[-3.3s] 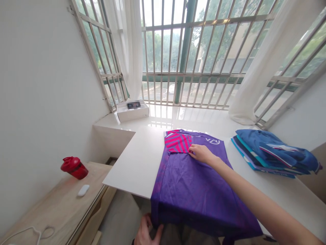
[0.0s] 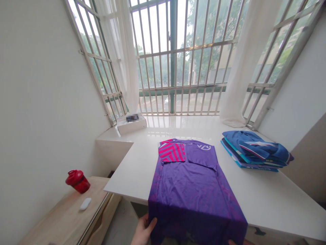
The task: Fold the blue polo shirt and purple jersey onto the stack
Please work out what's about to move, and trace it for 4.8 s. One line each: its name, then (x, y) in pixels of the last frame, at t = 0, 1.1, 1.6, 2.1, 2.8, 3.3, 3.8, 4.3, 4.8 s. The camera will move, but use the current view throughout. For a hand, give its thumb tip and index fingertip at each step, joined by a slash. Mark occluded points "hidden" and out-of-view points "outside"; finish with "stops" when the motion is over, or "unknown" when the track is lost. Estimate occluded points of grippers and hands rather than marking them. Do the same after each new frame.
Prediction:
purple jersey with pink-striped sleeve: (193, 185) (194, 209) (196, 214) (197, 220) (192, 181) (191, 181) (190, 181) stops
left hand: (158, 218)/(161, 219) outside/(153, 242) unknown

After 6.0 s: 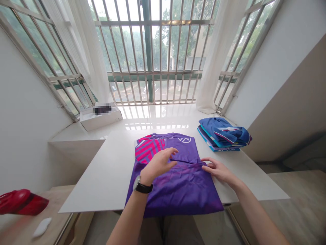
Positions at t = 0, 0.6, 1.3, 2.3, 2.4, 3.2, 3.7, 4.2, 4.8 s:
purple jersey with pink-striped sleeve: (172, 174) (172, 176) (172, 176) (170, 166) (169, 166) (171, 171) (171, 175) (175, 193) (171, 168)
left hand: (174, 163)/(178, 155) (140, 173)/(139, 172) (137, 164)/(138, 164) (142, 164)/(142, 155) (147, 175)/(147, 162) (147, 186)/(147, 169) (125, 210)/(142, 193) (123, 226)/(133, 218) (141, 154)/(141, 159)
right hand: (203, 167)/(200, 163) (205, 171)/(206, 171) (199, 163)/(200, 159) (193, 162)/(191, 156) (189, 172)/(188, 161) (190, 181)/(191, 166) (216, 204)/(206, 192) (239, 217)/(226, 206) (193, 147)/(193, 151)

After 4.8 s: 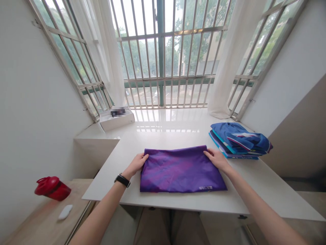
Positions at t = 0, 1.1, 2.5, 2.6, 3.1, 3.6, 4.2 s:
purple jersey with pink-striped sleeve: (181, 170) (180, 170) (188, 170) stops
left hand: (152, 153)/(152, 159) (148, 173)/(149, 164) (148, 180)/(155, 170) (149, 172)/(152, 165) (149, 159)/(144, 161) (148, 158)/(149, 158) (153, 159)/(153, 158)
right hand: (203, 151)/(204, 155) (204, 153)/(204, 149) (150, 155)/(147, 151) (153, 152)/(148, 149) (156, 152)/(152, 154) (155, 152)/(152, 154) (152, 152)/(151, 154)

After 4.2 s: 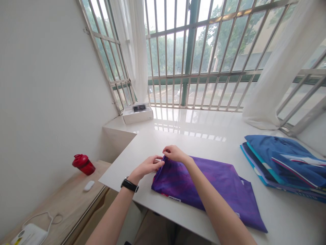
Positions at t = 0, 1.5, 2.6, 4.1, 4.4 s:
purple jersey with pink-striped sleeve: (205, 186) (183, 174) (179, 171) (178, 165) (178, 166)
left hand: (165, 161)/(165, 160) (178, 178)/(178, 165) (190, 195)/(188, 197) (183, 203)/(186, 200) (168, 203)/(175, 204)
right hand: (165, 153)/(163, 155) (213, 187)/(206, 187) (204, 224)/(197, 213) (197, 196)/(198, 201) (198, 197)/(204, 189)

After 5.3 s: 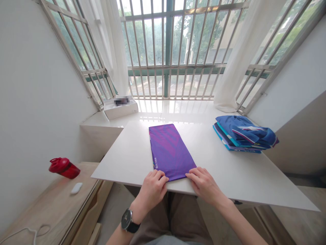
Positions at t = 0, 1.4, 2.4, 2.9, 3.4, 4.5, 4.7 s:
purple jersey with pink-striped sleeve: (170, 150) (171, 161) (172, 158) (172, 157) (171, 155) (163, 153) (167, 159)
left hand: (164, 183)/(169, 182) (160, 194)/(165, 192) (157, 162)/(155, 166) (153, 161)/(151, 163) (171, 182)/(167, 166) (187, 181)/(176, 164) (179, 179)/(177, 163)
right hand: (191, 178)/(185, 177) (188, 191)/(183, 190) (179, 164)/(185, 166) (183, 160)/(187, 161) (176, 180)/(175, 170) (179, 167)/(179, 165) (184, 165)/(185, 159)

